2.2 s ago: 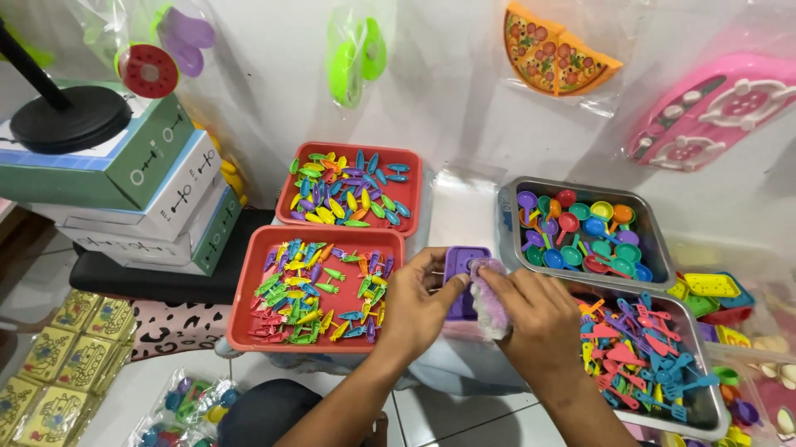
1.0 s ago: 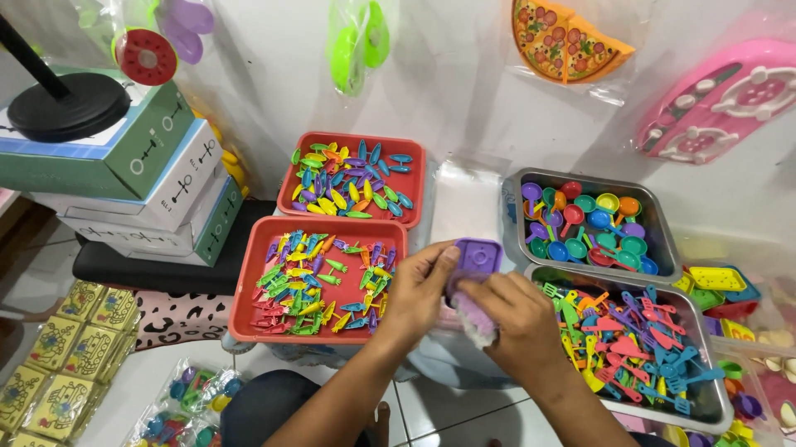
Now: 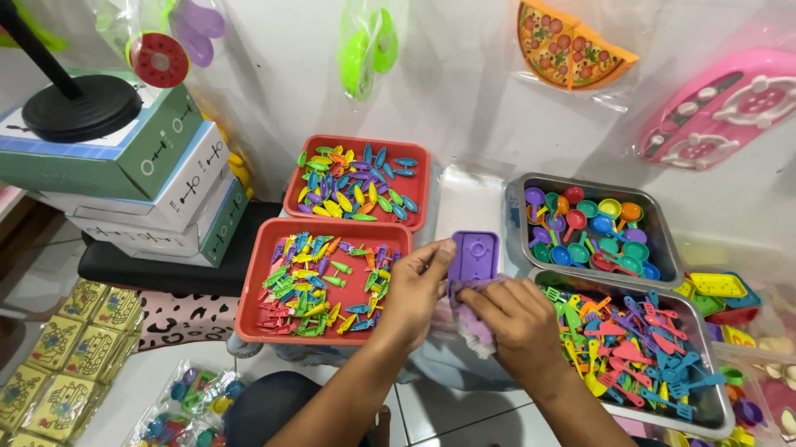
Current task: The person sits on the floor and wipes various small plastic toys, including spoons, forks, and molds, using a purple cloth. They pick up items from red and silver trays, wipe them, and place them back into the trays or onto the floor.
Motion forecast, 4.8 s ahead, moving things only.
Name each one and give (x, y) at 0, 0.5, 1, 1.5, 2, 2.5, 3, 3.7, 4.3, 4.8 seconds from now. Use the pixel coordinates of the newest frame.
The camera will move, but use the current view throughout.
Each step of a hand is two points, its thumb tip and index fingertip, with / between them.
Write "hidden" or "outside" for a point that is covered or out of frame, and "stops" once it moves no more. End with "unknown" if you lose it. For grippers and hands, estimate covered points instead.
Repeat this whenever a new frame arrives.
purple cloth: (474, 320) (511, 313) (480, 314) (511, 313) (567, 234) (507, 292) (436, 271) (389, 249) (484, 275) (460, 278)
purple toy stove: (473, 263) (465, 258) (464, 262) (472, 263) (486, 242) (453, 247) stops
small red toy pot: hidden hidden hidden hidden hidden hidden hidden (684, 385) (711, 324) (485, 267)
left hand: (453, 253)/(463, 243) (449, 254)/(455, 237) (450, 256)/(456, 243) (460, 257)/(462, 238) (483, 240)/(487, 240) (506, 291)/(495, 259) (440, 254)/(427, 263) (365, 234)/(368, 220) (470, 270)/(475, 261) (452, 274)/(471, 271)
right hand: (469, 309)/(464, 290) (485, 309)/(491, 282) (481, 307)/(471, 284) (485, 308)/(481, 298) (580, 225)/(591, 218) (514, 271)/(520, 255) (729, 242)/(734, 227) (675, 403)/(690, 377) (692, 341)/(710, 310) (476, 290)/(487, 252)

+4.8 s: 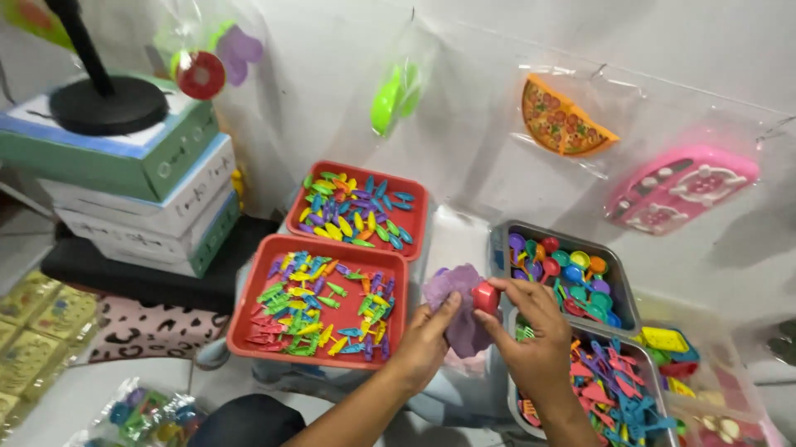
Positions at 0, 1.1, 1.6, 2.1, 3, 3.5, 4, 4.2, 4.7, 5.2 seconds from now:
purple cloth: (458, 305) (465, 319) (467, 306) (473, 319) (471, 319) (469, 326) (468, 335) (471, 341) (476, 332) (479, 331)
small red toy pot: (485, 297) (486, 306) (492, 305) (490, 302) (484, 318) (496, 319) (484, 319) (481, 328) (484, 325) (494, 320)
left hand: (451, 301)/(468, 300) (459, 313)/(470, 317) (444, 301)/(475, 304) (469, 312)/(478, 291) (470, 315)/(485, 310) (454, 302)/(484, 304) (456, 315)/(466, 310) (459, 315)/(468, 305) (462, 320)/(465, 301) (480, 328)/(487, 303)
right hand: (476, 318)/(489, 283) (482, 321)/(482, 304) (484, 327)/(505, 298) (483, 329)/(491, 287) (475, 344)/(491, 313) (490, 339)/(497, 298) (474, 342)/(488, 300) (467, 350)/(485, 308) (474, 347)/(485, 309) (482, 344)/(494, 301)

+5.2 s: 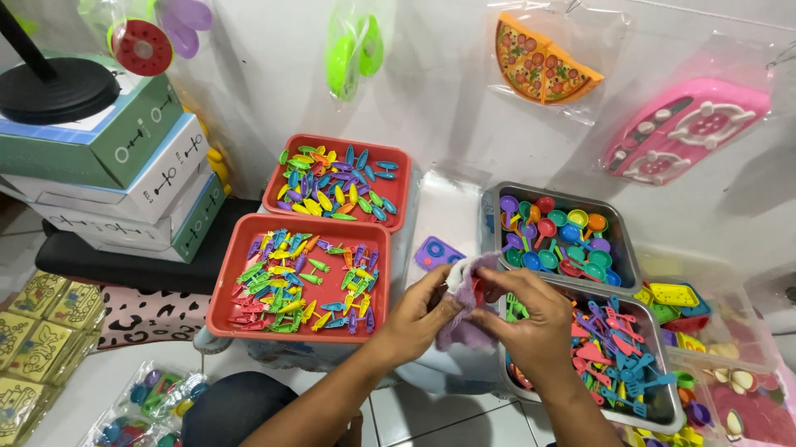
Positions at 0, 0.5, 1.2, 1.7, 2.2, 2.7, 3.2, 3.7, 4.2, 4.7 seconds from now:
purple cloth: (463, 304) (458, 289) (451, 292) (445, 281) (407, 243) (407, 245) (416, 247) (416, 244) (454, 291) (456, 279)
small red toy pot: (479, 292) (476, 294) (483, 287) (499, 274) (472, 280) (465, 281) (465, 281) (465, 281) hidden hidden
green toy utensil set: hidden hidden hidden hidden hidden (531, 289) (527, 296) (540, 287) (486, 292) (480, 284)
left hand: (462, 301)/(472, 274) (453, 291)/(452, 274) (458, 294)/(453, 283) (435, 266)/(436, 268) (393, 229)/(397, 223) (389, 217)/(401, 222) (397, 216)/(406, 226) (395, 213)/(408, 219) (483, 286)/(477, 262) (435, 244)/(456, 261)
right hand: (466, 318)/(477, 272) (468, 310)/(472, 268) (479, 310)/(483, 275) (506, 278)/(507, 248) (474, 282)/(471, 268) (534, 260)/(535, 239) (538, 319)/(544, 300) (558, 289)/(558, 285) (491, 284)/(496, 266) (499, 278)/(499, 271)

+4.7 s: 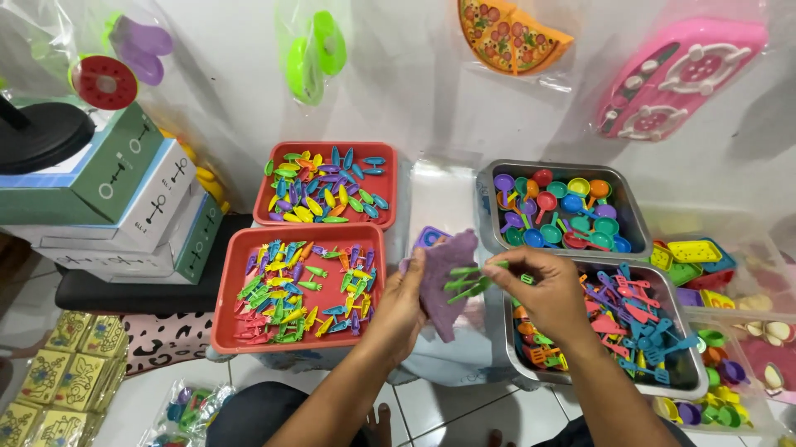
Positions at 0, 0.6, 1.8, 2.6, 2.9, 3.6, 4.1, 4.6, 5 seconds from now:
purple cloth: (445, 278) (460, 303) (448, 271) (461, 280) (456, 288) (435, 286) (441, 292) (441, 290) (448, 313)
green toy utensil set: (470, 281) (491, 305) (461, 250) (482, 247) (477, 256) (478, 260) (476, 273) (473, 265) (471, 283)
left hand: (419, 246)/(445, 259) (463, 301)/(473, 282) (433, 271)/(433, 265) (454, 284)/(455, 268) (445, 275)/(450, 266) (450, 272)/(442, 268) (446, 272)/(451, 282) (424, 288)/(453, 267) (448, 307)/(463, 298)
right hand: (488, 273)/(487, 265) (484, 282)/(481, 272) (471, 285)/(460, 280) (473, 282)/(470, 269) (472, 288)/(473, 291) (477, 289)/(477, 270) (488, 272)/(482, 265) (490, 272)/(477, 265) (486, 285)/(478, 281)

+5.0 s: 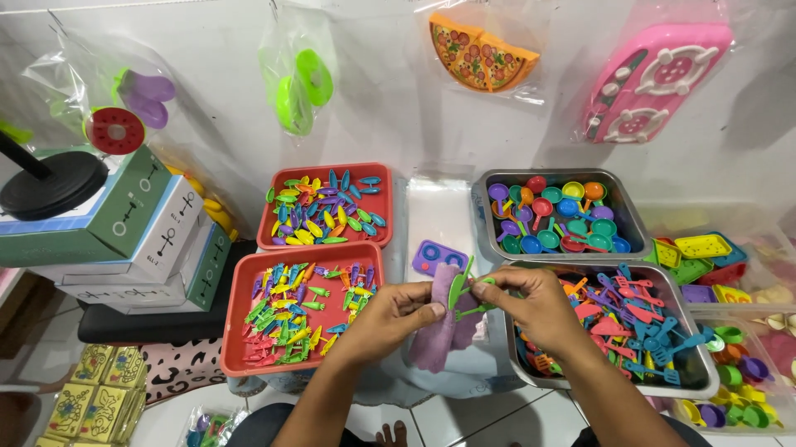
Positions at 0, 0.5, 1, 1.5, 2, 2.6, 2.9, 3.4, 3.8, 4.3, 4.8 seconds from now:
purple cloth: (442, 323) (444, 330) (450, 326) (455, 332) (454, 324) (435, 294) (451, 303) (457, 318) (467, 320) (456, 327) (459, 325)
green toy utensil set: (465, 292) (462, 304) (460, 303) (465, 306) (464, 303) (499, 298) (487, 305) (483, 321) (492, 331) (484, 344) (497, 339)
left hand: (441, 316)/(456, 306) (449, 315)/(452, 321) (462, 311)/(451, 313) (461, 311)/(445, 318) (463, 305)/(456, 313) (401, 266)/(433, 266) (428, 282)/(455, 281) (469, 315)/(479, 299) (460, 308)/(474, 297) (462, 313)/(466, 305) (463, 319)/(474, 295)
right hand: (479, 292)/(471, 289) (477, 300)/(472, 297) (476, 302)/(469, 300) (479, 304)/(471, 301) (478, 296)/(472, 293) (516, 277)/(515, 279) (498, 285)/(502, 289) (480, 294)/(475, 281) (486, 291)/(480, 283) (486, 309)/(471, 299) (485, 296)/(477, 286)

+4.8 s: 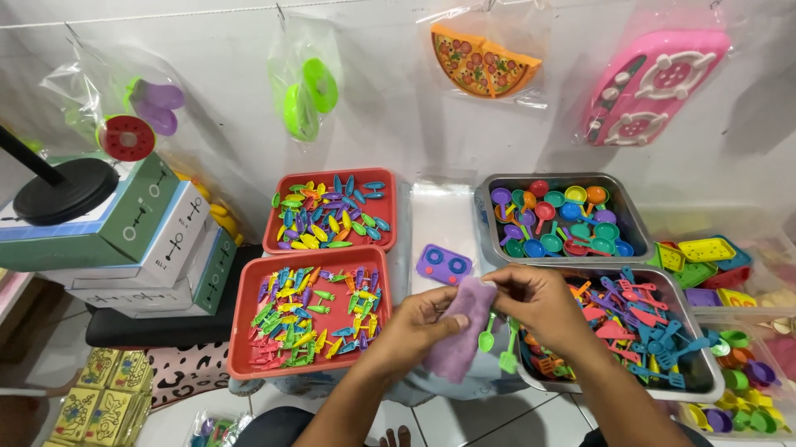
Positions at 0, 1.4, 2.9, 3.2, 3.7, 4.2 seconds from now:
purple cloth: (461, 328) (440, 282) (458, 322) (450, 316) (441, 308) (322, 241)
green toy utensil set: (499, 340) (453, 242) stops
left hand: (465, 322)/(476, 298) (420, 276)/(426, 267) (442, 319)/(420, 306) (445, 309)/(431, 274) (420, 301)/(419, 316) (302, 240)/(322, 242)
right hand: (487, 299)/(479, 290) (456, 287)/(456, 270) (484, 302)/(496, 291) (483, 304)/(486, 249) (501, 278)/(500, 263) (608, 236)/(589, 245)

